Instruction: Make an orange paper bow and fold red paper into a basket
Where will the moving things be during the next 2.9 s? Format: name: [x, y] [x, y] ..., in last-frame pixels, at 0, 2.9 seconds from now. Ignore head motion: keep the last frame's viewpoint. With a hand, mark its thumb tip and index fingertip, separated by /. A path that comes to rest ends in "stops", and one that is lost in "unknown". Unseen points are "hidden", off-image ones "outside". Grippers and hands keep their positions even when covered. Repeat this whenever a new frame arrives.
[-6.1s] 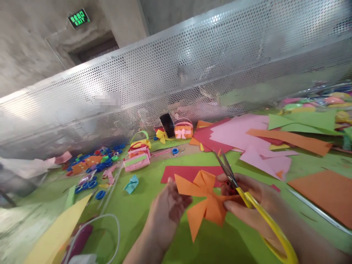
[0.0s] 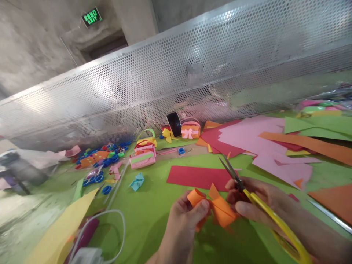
scissors with yellow and red handles: [253, 199] [238, 213]
left hand: [210, 201]/[205, 201] [211, 205]/[197, 198]
right hand: [230, 206]/[223, 194] [231, 214]/[219, 204]

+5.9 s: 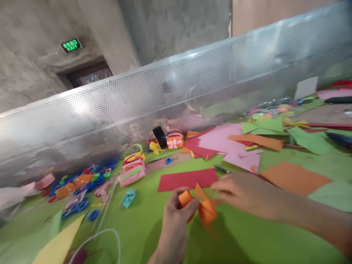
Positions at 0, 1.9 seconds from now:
scissors with yellow and red handles: [224, 171] [244, 179]
right hand: [220, 192]/[223, 198] [209, 181]/[203, 172]

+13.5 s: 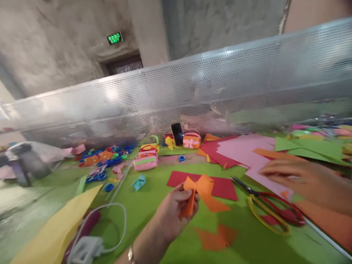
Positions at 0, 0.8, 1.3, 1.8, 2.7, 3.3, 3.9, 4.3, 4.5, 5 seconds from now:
orange paper bow: [199, 192] hidden hidden [225, 195] [220, 211] [218, 211] [220, 204] [215, 196] [207, 194] [210, 201]
red and pink paper basket: [146, 162] [146, 162] hidden hidden [207, 187] [211, 191] [211, 192] [204, 189] [197, 182] [207, 188]

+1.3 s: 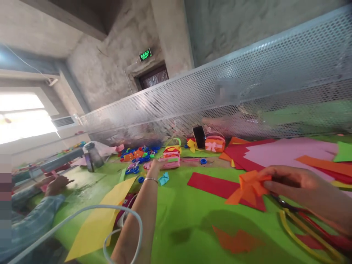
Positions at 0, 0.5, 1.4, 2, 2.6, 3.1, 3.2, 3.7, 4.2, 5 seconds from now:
orange paper bow: hidden [243, 196] [237, 210] [235, 210] [239, 205] [234, 197] [225, 193] [228, 200] [227, 202] [233, 197]
red and pink paper basket: hidden hidden [225, 186] [227, 190] [228, 192] [223, 188] [215, 181] [226, 188] [226, 192] [236, 187]

